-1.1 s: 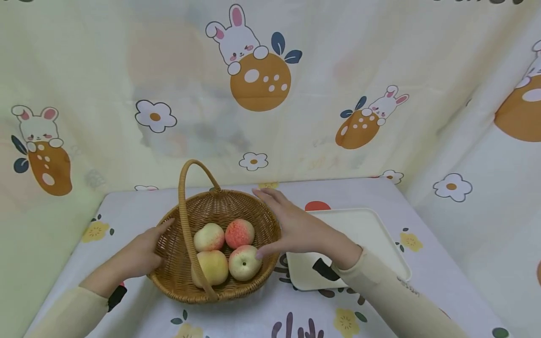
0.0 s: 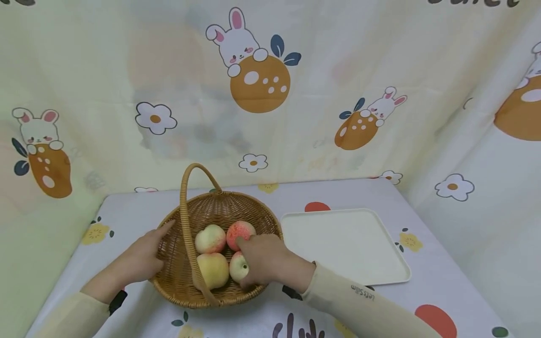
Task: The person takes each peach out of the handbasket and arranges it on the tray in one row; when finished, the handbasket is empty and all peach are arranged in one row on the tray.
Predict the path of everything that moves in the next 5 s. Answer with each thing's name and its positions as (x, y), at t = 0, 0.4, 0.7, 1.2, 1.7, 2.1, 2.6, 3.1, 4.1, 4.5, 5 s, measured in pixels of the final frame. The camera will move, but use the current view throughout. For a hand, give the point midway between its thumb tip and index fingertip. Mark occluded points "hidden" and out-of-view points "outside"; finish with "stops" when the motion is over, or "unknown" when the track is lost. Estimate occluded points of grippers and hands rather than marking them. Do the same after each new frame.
pink and cream peach: (241, 268) (243, 242) (259, 226) (290, 209) (303, 230) (301, 241) stops
pink and cream peach: (241, 235) (241, 235) (241, 235) (241, 235) (241, 235) (241, 235) (241, 235) (241, 235) (233, 249) (235, 255) (245, 224)
right hand: (251, 265) (252, 240) (267, 223) (297, 207) (306, 230) (305, 239) (297, 221) (274, 199) (243, 253) (244, 252) (252, 224)

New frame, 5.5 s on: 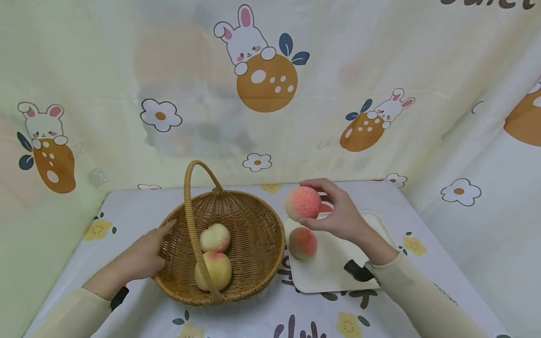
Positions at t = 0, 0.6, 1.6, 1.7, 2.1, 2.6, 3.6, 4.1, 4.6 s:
pink and cream peach: (303, 205) (333, 235) (332, 242) stops
right hand: (309, 202) (338, 230) (331, 236) (328, 228) (285, 215) (235, 244) (229, 270) stops

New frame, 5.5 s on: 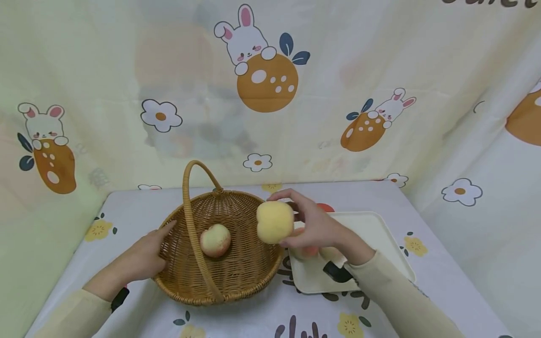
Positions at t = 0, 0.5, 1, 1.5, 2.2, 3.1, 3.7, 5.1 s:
yellow peach: (275, 222) (342, 210) (366, 224) (360, 242) stops
pink and cream peach: (216, 240) (216, 240) (216, 240) (216, 240) (216, 240) (216, 240) (218, 242) (236, 272)
right hand: (284, 220) (348, 208) (366, 221) (361, 237) (307, 200) (241, 231) (235, 243) (243, 273)

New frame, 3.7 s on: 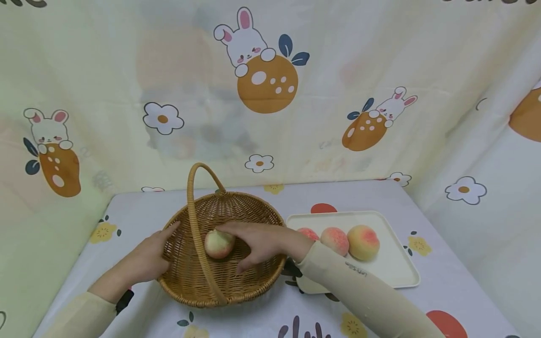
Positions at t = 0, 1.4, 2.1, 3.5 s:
pink and cream peach: (220, 243) (238, 273) (287, 217) (390, 240)
right hand: (237, 244) (245, 274) (294, 217) (394, 236)

